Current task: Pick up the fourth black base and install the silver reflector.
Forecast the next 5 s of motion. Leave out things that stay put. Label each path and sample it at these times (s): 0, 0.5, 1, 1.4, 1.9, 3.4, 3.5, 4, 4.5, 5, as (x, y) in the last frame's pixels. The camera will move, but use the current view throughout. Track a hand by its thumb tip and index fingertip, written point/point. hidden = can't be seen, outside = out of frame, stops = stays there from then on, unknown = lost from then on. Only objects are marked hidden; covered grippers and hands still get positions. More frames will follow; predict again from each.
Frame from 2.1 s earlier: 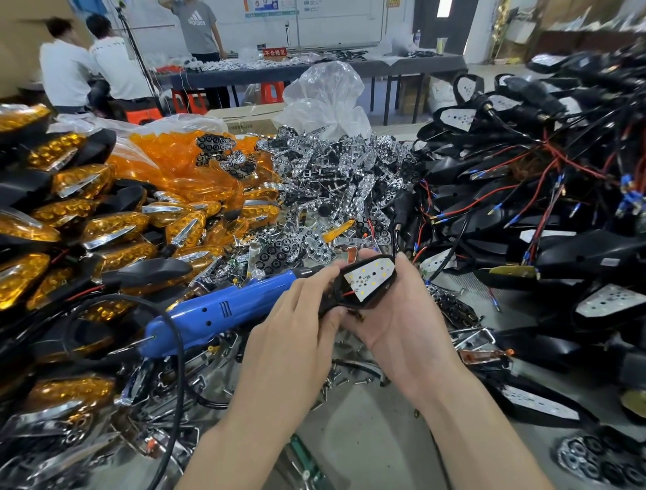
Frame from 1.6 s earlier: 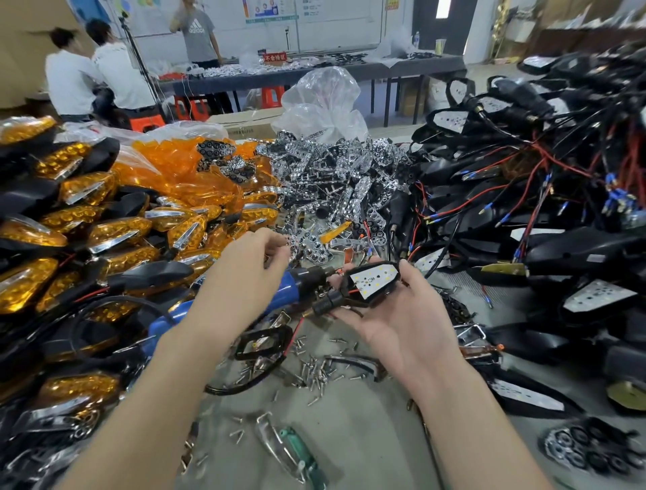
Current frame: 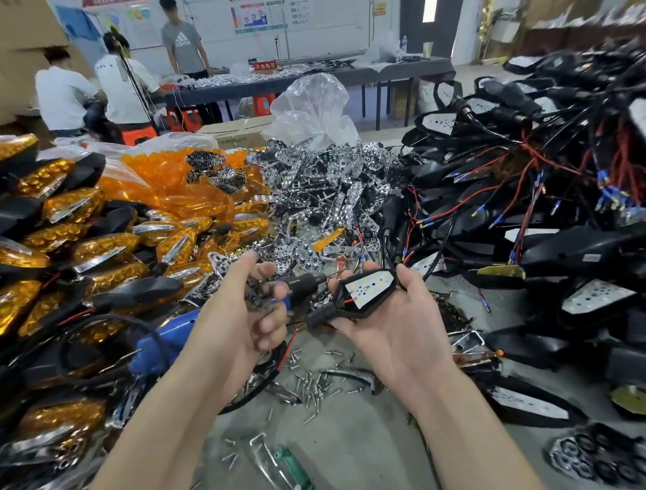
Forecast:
black lamp base with white LED board and wire: (364, 292) (365, 293) (364, 290) (366, 292) (371, 288) (369, 293) (370, 294) (372, 295) (384, 292) (384, 290)
silver reflector: (243, 283) (284, 297) (314, 284) (336, 282) (360, 281) (369, 287) (370, 288) (372, 289) (386, 287) (387, 285)
left hand: (258, 256)/(279, 275) (290, 268)/(296, 272) (343, 314)/(334, 287) (358, 318)/(342, 252) (373, 304)/(351, 255) (340, 294)/(349, 278) (340, 294)/(349, 279) (343, 294)/(351, 282) (340, 300)/(345, 277) (308, 349)/(309, 336)
right hand: (389, 262)/(365, 268) (388, 263)/(366, 270) (387, 260)/(364, 267) (383, 261)/(360, 268) (381, 265)/(342, 254) (389, 263)/(364, 267) (389, 263)/(364, 266) (390, 263)/(371, 267) (410, 261)/(391, 264) (410, 259)/(392, 262)

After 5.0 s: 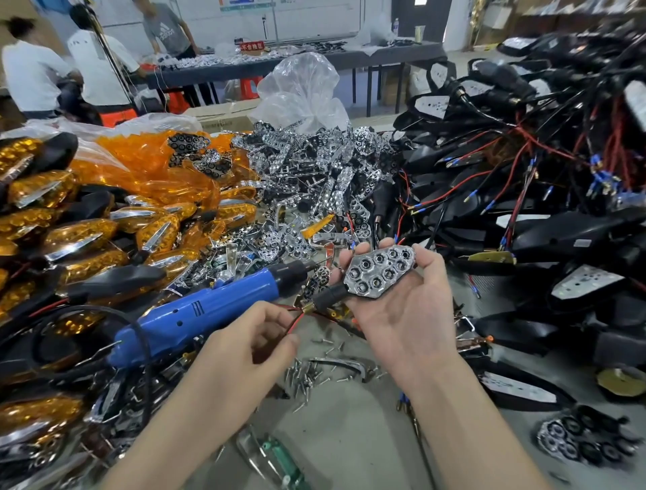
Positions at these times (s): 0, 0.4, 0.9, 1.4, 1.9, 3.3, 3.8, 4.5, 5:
black lamp base with white LED board and wire: (376, 276) (372, 277) (371, 276) (368, 276) (367, 276) (358, 283) (356, 283) (367, 280) (367, 280)
silver reflector: (378, 271) (375, 272) (374, 272) (371, 272) (370, 271) (358, 278) (357, 279) (370, 275) (370, 274)
left hand: (298, 337)/(299, 323) (293, 332)/(298, 324) (294, 330)/(293, 325) (293, 330)/(292, 326) (292, 331)/(293, 325) (333, 277)/(330, 281) (331, 279)/(328, 284) (302, 330)/(307, 318) (300, 327)/(302, 319)
right hand: (402, 243)/(384, 247) (397, 245)/(379, 250) (401, 240)/(377, 248) (396, 231)/(374, 245) (370, 242)/(360, 238) (350, 250)/(336, 262) (349, 249)/(333, 264) (372, 243)/(365, 242) (372, 244)/(366, 242)

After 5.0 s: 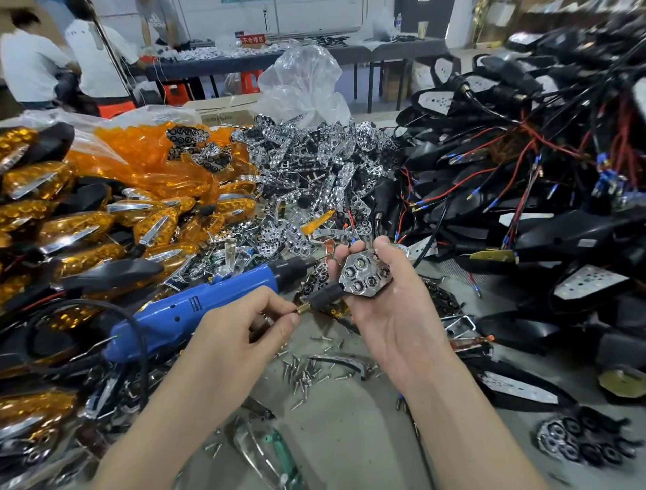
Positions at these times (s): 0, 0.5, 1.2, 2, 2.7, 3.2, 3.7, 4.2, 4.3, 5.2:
black lamp base with white LED board and wire: (367, 277) (366, 276) (367, 273) (366, 270) (372, 265) (371, 264) (373, 263) (366, 270) (366, 270) (384, 265)
silver reflector: (370, 271) (369, 271) (371, 268) (369, 263) (377, 256) (376, 255) (378, 254) (368, 264) (368, 265) (386, 261)
left hand: (299, 323)/(301, 316) (296, 325)/(302, 320) (293, 319)/(298, 315) (294, 319)/(299, 314) (294, 318)/(304, 306) (292, 315)/(301, 306) (293, 318)/(303, 305) (328, 281)/(338, 263) (343, 266)/(350, 262) (309, 326)/(314, 305)
right hand: (373, 240)/(367, 238) (371, 240)/(366, 238) (373, 237)/(362, 232) (353, 245)/(337, 242) (339, 259)/(341, 244) (341, 257)/(338, 236) (341, 256)/(337, 243) (373, 239)/(347, 247) (374, 236)/(329, 240) (393, 230)/(378, 236)

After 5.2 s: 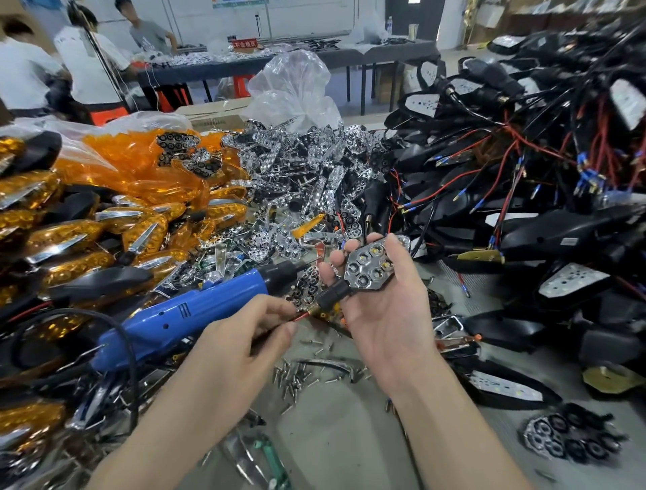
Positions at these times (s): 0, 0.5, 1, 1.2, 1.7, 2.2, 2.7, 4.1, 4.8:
black lamp base with white LED board and wire: (369, 269) (367, 270) (367, 270) (367, 270) (353, 274) (346, 275) (337, 278) (331, 283) (340, 281)
silver reflector: (372, 264) (370, 265) (371, 265) (370, 265) (356, 269) (349, 270) (341, 272) (331, 278) (340, 276)
left hand: (296, 331)/(301, 309) (295, 328)/(296, 326) (301, 331)/(301, 326) (302, 332)/(299, 330) (270, 288)/(264, 301) (264, 291)/(257, 306) (268, 275)/(279, 269) (322, 276)/(323, 275) (330, 276)/(340, 269)
right hand: (379, 233)/(364, 240) (375, 235)/(363, 240) (379, 235)/(365, 238) (377, 236)/(365, 239) (340, 248)/(350, 250) (331, 252)/(342, 252) (328, 256)/(326, 257) (349, 243)/(315, 255) (365, 236)/(329, 250)

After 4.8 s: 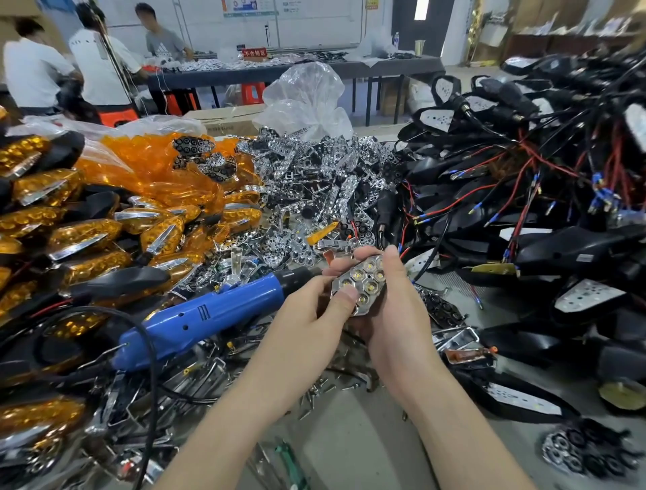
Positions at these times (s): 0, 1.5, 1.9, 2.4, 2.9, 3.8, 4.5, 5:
black lamp base with white LED board and wire: (361, 289) (349, 290) (349, 290) (347, 288) (411, 287) (343, 267) (347, 273) (341, 282)
silver reflector: (361, 284) (349, 285) (348, 286) (346, 285) (413, 282) (345, 260) (348, 267) (342, 276)
left hand: (353, 283)/(361, 277) (352, 294)/(362, 273) (347, 305)/(358, 278) (346, 302)/(356, 270) (314, 289)/(327, 282) (204, 228)/(209, 221) (221, 214)/(212, 188) (281, 279)/(273, 241)
right hand: (387, 245)/(352, 258) (363, 260)/(340, 273) (362, 259)/(341, 273) (360, 257)/(341, 269) (423, 243)/(412, 251) (325, 254)/(334, 230) (333, 257)/(338, 237) (327, 247)/(321, 239)

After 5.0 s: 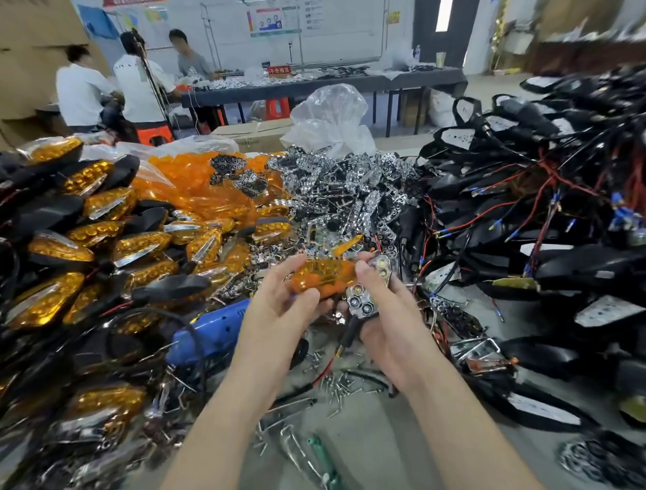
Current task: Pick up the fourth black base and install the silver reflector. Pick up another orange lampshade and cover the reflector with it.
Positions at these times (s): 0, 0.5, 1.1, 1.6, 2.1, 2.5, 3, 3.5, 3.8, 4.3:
black lamp base with white LED board and wire: (366, 293) (355, 299) (380, 288) (380, 284) (378, 281) (375, 284) (370, 287) (363, 287) stops
silver reflector: (367, 288) (356, 294) (380, 284) (379, 280) (375, 280) (372, 283) (363, 289) hidden hidden hidden
orange lampshade: (323, 277) (317, 302) (324, 299) (329, 303) (342, 300) (345, 298) (347, 291) (347, 288) (347, 287) (350, 279)
left hand: (312, 289)/(306, 255) (330, 323)/(322, 275) (341, 314)/(336, 279) (351, 315)/(342, 277) (357, 322)/(346, 275) (356, 319)/(344, 267) (356, 315)/(349, 268) (357, 315)/(350, 263) (355, 312)/(348, 263) (353, 315)/(352, 272)
right hand: (354, 262)/(348, 254) (334, 274)/(333, 268) (392, 248)/(374, 257) (362, 263)/(362, 254) (353, 265)/(358, 257) (357, 264)/(357, 260) (365, 255)/(347, 267) (356, 259)/(338, 267) (369, 260)/(333, 266) (330, 276)/(332, 264)

